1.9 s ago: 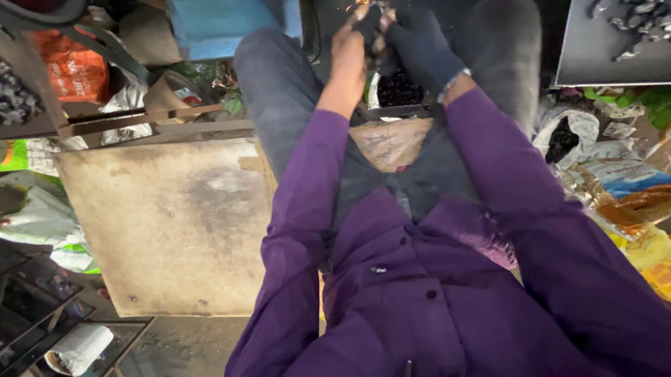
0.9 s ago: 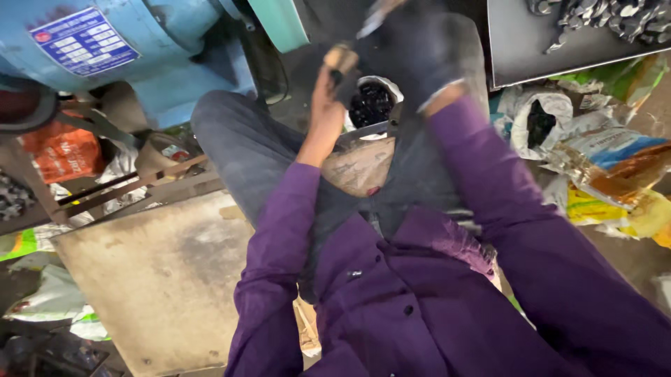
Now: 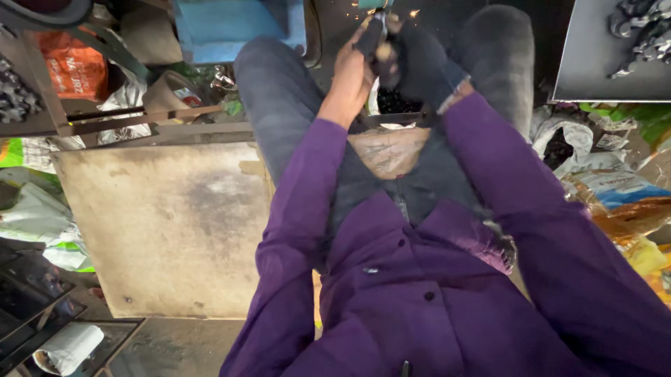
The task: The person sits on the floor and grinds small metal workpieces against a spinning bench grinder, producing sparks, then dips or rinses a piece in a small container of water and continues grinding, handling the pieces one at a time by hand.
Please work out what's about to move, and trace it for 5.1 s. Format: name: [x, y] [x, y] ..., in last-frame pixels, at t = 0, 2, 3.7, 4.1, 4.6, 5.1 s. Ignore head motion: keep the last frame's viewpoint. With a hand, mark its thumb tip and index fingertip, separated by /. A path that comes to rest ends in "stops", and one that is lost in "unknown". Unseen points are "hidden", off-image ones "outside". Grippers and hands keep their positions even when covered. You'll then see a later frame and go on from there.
small metal workpiece: [382, 21] [397, 20] hidden hidden hidden hidden
small metal workpiece: hidden hidden hidden [368, 56] [380, 22] [371, 64]
left hand: [377, 29]/[389, 12] [384, 29]/[391, 5] [400, 64]/[409, 42] [357, 38]/[364, 25] [367, 34]/[381, 19] [363, 50]/[363, 28]
right hand: [388, 21]/[381, 32] [408, 17]/[406, 15] unknown

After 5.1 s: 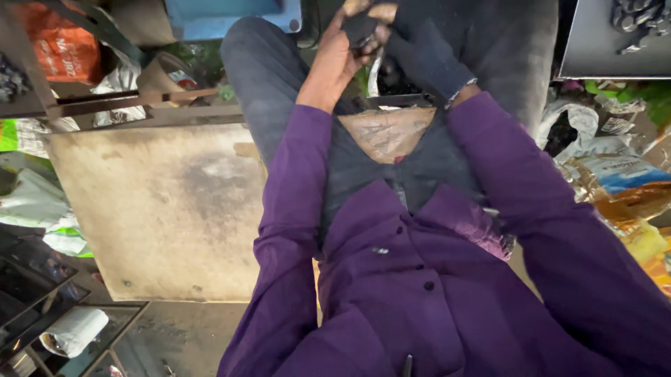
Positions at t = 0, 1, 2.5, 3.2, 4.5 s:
small metal workpiece: [369, 40] outside hidden hidden hidden
left hand: [361, 25]/[362, 1] [370, 5]/outside [391, 51]/[402, 19] [368, 8]/outside [375, 7]/outside
right hand: [385, 29]/[389, 17] outside unknown

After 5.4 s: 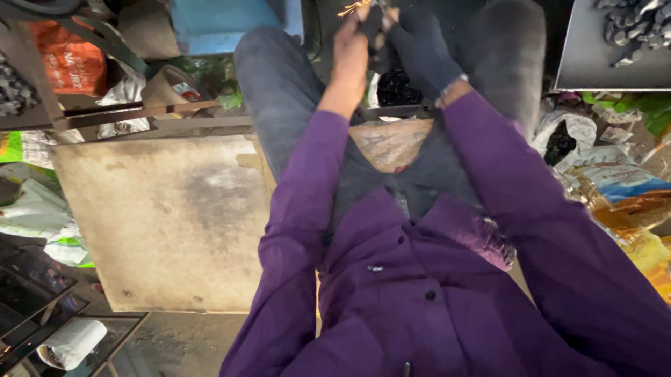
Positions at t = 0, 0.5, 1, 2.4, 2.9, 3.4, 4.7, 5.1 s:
small metal workpiece: hidden hidden [397, 30] hidden [381, 33] [397, 17] hidden hidden
left hand: [368, 34]/outside [386, 68]/[389, 28] [371, 55]/[378, 19] [374, 37]/outside [368, 36]/[372, 10] [380, 33]/[386, 5] [403, 60]/[412, 23] [356, 37]/[364, 21]

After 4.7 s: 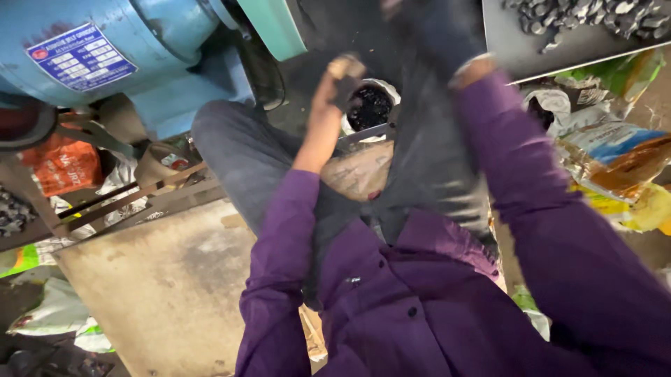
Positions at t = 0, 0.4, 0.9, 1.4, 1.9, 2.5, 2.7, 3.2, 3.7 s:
small metal workpiece: hidden [313, 97] [313, 64] [320, 60] [317, 73] [318, 60] [318, 57] hidden hidden
left hand: [349, 94]/[347, 61] [301, 86]/[305, 71] [306, 63]/[315, 52] [311, 74]/[305, 48] [311, 73]/[313, 59] [321, 77]/[315, 50] [316, 77]/[313, 45] [353, 119]/[353, 84] [359, 93]/[358, 72]
right hand: [400, 5]/[396, 4] [321, 94]/[317, 101] [322, 53]/[318, 63] [329, 57]/[332, 63] [318, 80]/[321, 76] [330, 72]/[329, 69] [324, 69]/[326, 78] [404, 38]/[410, 26] [429, 10]/[433, 3]

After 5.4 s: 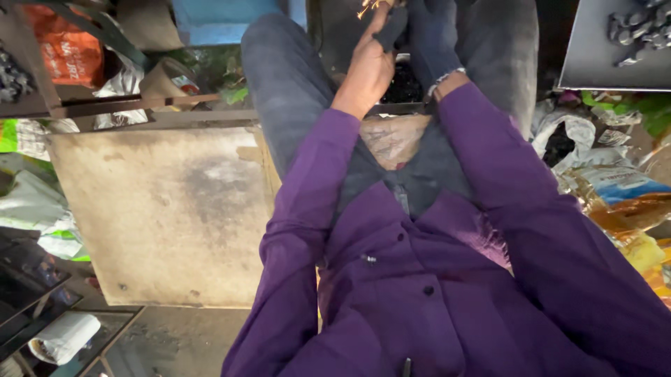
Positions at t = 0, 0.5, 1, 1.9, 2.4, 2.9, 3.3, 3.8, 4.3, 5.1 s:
small metal workpiece: hidden [384, 30] [401, 7] hidden hidden hidden hidden hidden hidden hidden
small metal workpiece: hidden hidden hidden hidden outside [373, 25] [385, 3] [380, 20] [385, 7] [384, 3]
left hand: [395, 26]/outside [373, 18]/[379, 3] [387, 24]/outside [420, 110]/[435, 79] [390, 54]/[398, 25] [361, 32]/[372, 14] [380, 15]/outside [369, 24]/outside [383, 26]/outside [383, 24]/outside

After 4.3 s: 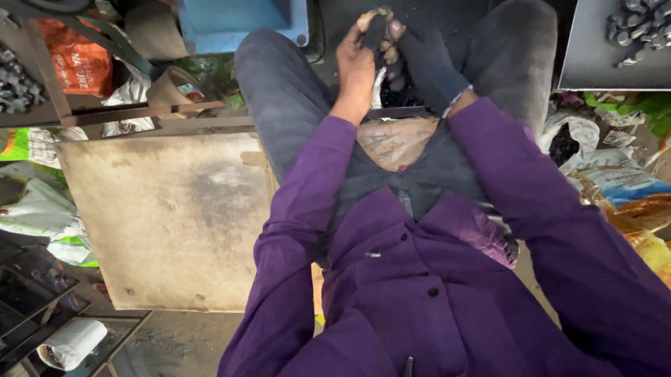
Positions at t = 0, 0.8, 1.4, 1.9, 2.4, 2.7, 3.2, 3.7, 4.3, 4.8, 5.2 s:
small metal workpiece: hidden hidden hidden hidden [378, 23] [382, 9] [373, 44] [386, 15] [385, 28] [386, 12] [381, 8]
left hand: [382, 32]/outside [382, 30]/[386, 2] [403, 81]/[401, 52] [398, 61]/[398, 33] [359, 28]/[372, 13] [374, 18]/[387, 4] [368, 28]/[367, 8] [383, 26]/[383, 4] [371, 28]/[373, 12] [383, 45]/[383, 1] [373, 35]/[376, 7]
right hand: [396, 31]/[390, 45] [394, 32]/[393, 29] [471, 3]/outside unknown

